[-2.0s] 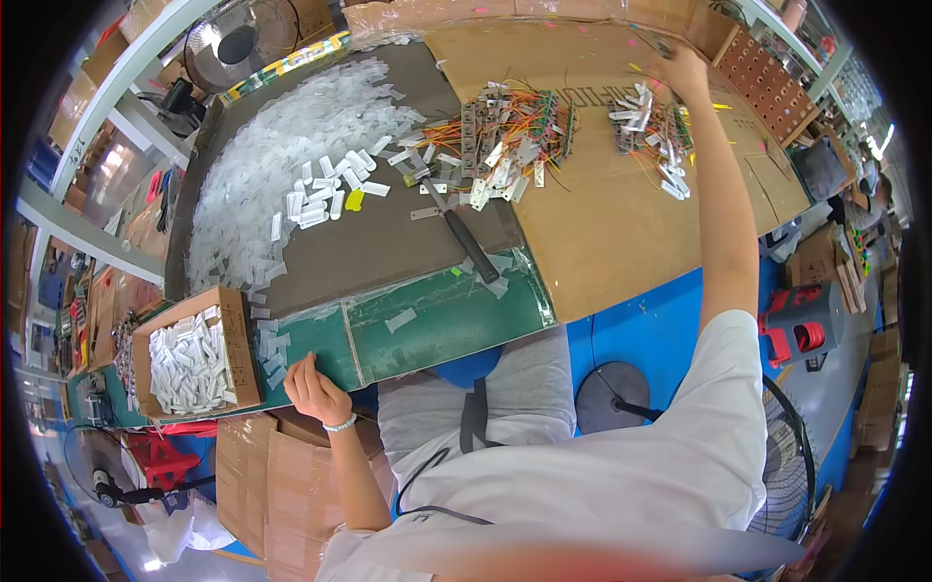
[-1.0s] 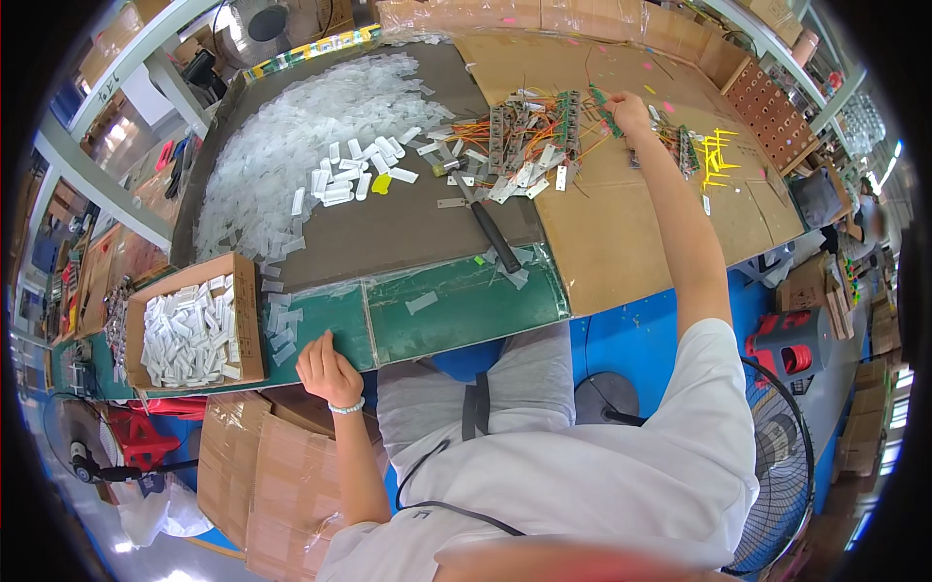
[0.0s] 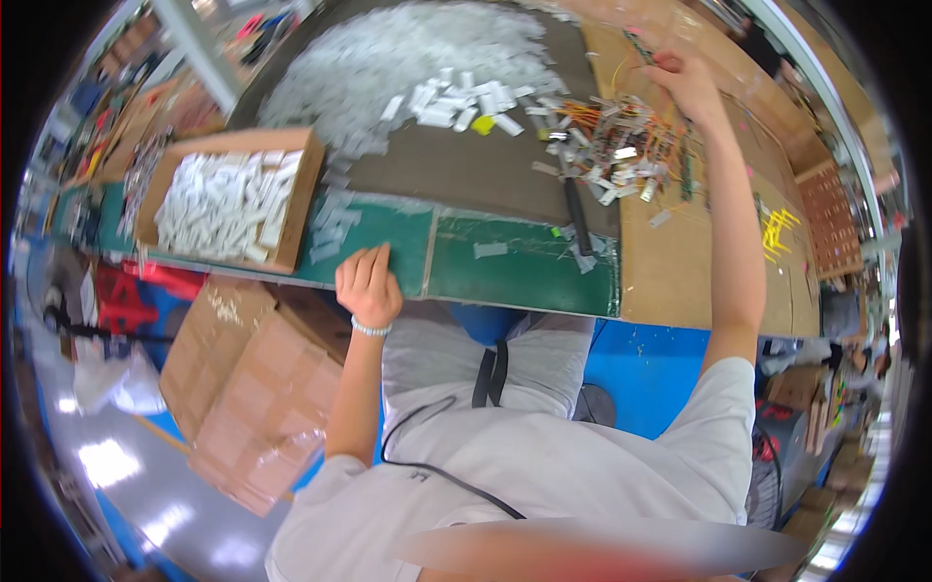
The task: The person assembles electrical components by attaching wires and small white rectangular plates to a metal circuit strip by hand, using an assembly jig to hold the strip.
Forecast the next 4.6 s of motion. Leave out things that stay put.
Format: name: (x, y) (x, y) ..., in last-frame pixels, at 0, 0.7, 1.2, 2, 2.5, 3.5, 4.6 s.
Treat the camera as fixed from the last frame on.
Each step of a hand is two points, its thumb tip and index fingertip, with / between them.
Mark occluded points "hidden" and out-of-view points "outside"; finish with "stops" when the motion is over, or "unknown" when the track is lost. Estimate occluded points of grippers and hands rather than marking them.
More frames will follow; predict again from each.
metal circuit strip with wires: (639, 48) (464, 111) (429, 215) stops
white rectangular plate: hidden hidden (444, 113) (514, 150) (486, 151) (483, 164) (482, 165)
left hand: (384, 268)/(385, 245) (386, 267)/(385, 244) (386, 257)/(387, 237) (470, 150)/(468, 143) (468, 152)/(471, 146) (469, 156)/(475, 146) (453, 194)/(470, 176)
right hand: (645, 69)/(652, 60) (486, 125)/(496, 103) (445, 113)/(451, 100) (522, 142)/(516, 141) (497, 145)/(492, 143) (484, 162)/(484, 155) (484, 165)/(484, 157)

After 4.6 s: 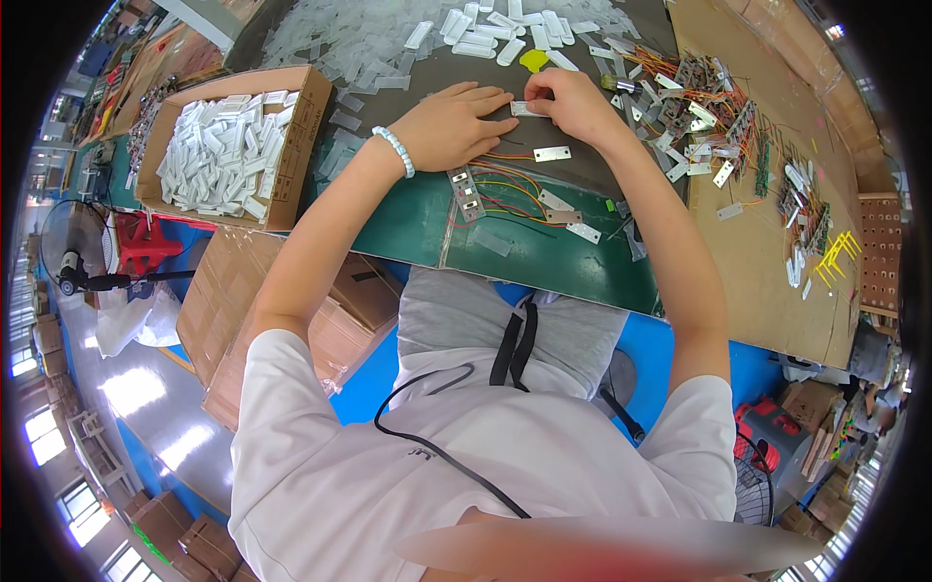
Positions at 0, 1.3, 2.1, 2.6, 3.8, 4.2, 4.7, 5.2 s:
black-handled hammer: (612, 84) (612, 84) (612, 84) (612, 84) (621, 115) (622, 117) stops
white rectangular plate: hidden hidden hidden hidden hidden (449, 31) (518, 35) (575, 140)
translucent plastic cover: hidden (579, 5) (529, 106) (533, 107) (533, 107) hidden hidden hidden
left hand: (490, 139)/(513, 119) (497, 146)/(508, 128) (496, 144)/(516, 122) (498, 143)/(517, 123) (499, 145)/(514, 122) (513, 147)/(521, 123) (532, 153)/(529, 144) (512, 142)/(517, 130)
right hand: (531, 106)/(532, 97) (576, 15)/(568, 0) (545, 112)/(541, 99) (574, 104)/(582, 79) (632, 143)/(633, 135) (454, 30)/(442, 21) (524, 51)/(514, 40) (583, 123)/(569, 128)

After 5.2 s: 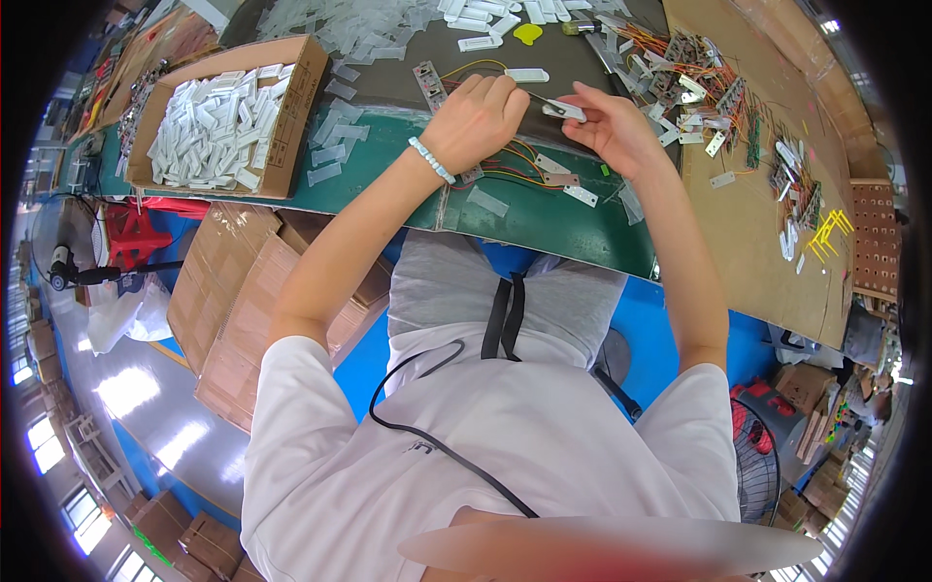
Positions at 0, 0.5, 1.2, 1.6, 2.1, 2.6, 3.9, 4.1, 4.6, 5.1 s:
white rectangular plate: (568, 109) (548, 102) (541, 100) (538, 105) (533, 114) stops
left hand: (506, 111)/(511, 98) (518, 105)/(516, 94) (510, 105)/(519, 93) (512, 99)/(514, 90) (517, 100)/(525, 92) (508, 107)/(522, 97) (506, 125)/(511, 113) (504, 128)/(509, 117) (482, 137)/(512, 124) (487, 143)/(513, 121)
right hand: (576, 92)/(562, 98) (558, 102)/(549, 94) (550, 96)/(542, 94) (545, 101)/(539, 94) (537, 113)/(539, 107) stops

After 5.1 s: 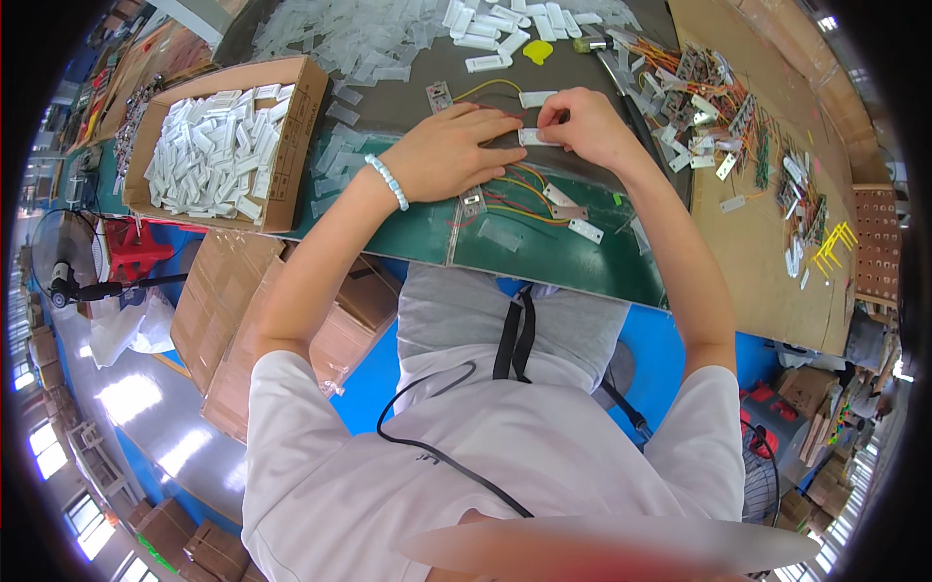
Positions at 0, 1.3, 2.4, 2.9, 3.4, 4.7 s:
black-handled hammer: (629, 108) (629, 108) (629, 108) (629, 108) (629, 108) (615, 94)
left hand: (495, 174)/(521, 150) (503, 179)/(520, 154) (504, 197)/(525, 155) (501, 192)/(522, 156) (501, 188)/(519, 155) (489, 191)/(511, 162)
right hand: (541, 133)/(545, 129) (555, 149)/(553, 135) (552, 143)/(554, 131) (554, 145)/(553, 131) (551, 147)/(552, 133) (614, 104)/(616, 105)

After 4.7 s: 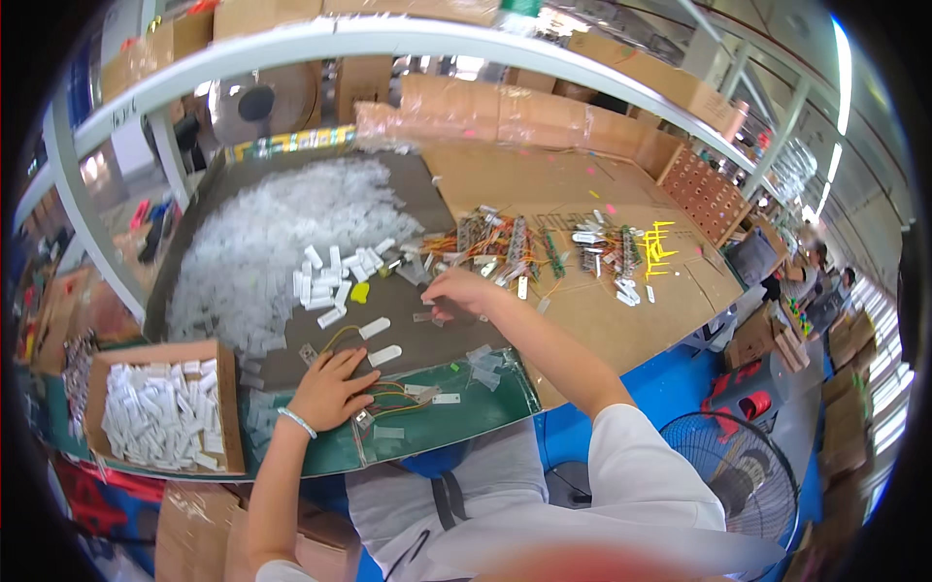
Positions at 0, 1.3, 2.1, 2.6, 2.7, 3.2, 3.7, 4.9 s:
black-handled hammer: (422, 288) (435, 348) (425, 310) (420, 286) stops
white rectangular plate: hidden hidden hidden (450, 340) (457, 351) (445, 354) (441, 374) (397, 351)
left hand: (369, 402)/(375, 375) (371, 385)/(376, 361) (360, 391)/(359, 371) (422, 392)/(419, 383) (420, 393)/(418, 384) (402, 377)/(400, 365) (411, 388)/(413, 377) (387, 355)/(381, 346)
right hand: (424, 296)/(427, 295) (457, 374)/(458, 368) (314, 269)/(323, 259) (458, 333)/(451, 322) (467, 345)/(460, 334) (453, 352)/(445, 343) (441, 372)/(437, 377) (402, 336)/(394, 333)

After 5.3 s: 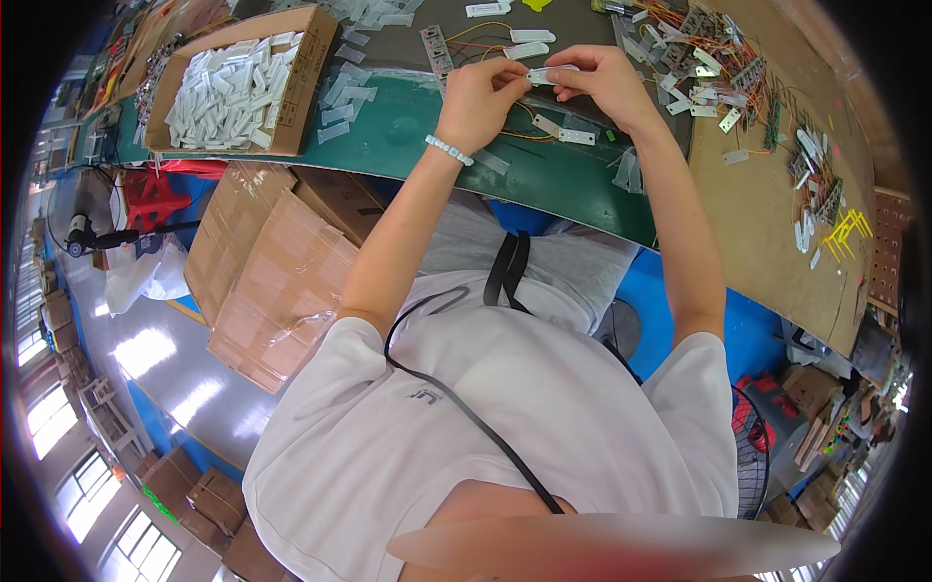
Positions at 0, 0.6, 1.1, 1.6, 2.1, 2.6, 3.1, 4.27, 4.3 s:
translucent plastic cover: hidden hidden hidden hidden hidden outside outside (543, 79) (543, 78)
left hand: (527, 85)/(521, 74) (522, 74)/(517, 64) (525, 66)/(530, 53) (528, 89)/(529, 79) (507, 114)/(535, 94) (519, 117)/(536, 98) (519, 121)/(536, 99) (515, 112)/(536, 96) (514, 112)/(536, 96)
right hand: (552, 71)/(546, 67) (550, 69)/(543, 66) (545, 79)/(542, 73) (544, 79)/(547, 69) (547, 76)/(550, 67) outside outside (552, 83)/(547, 73) (552, 83)/(547, 73)

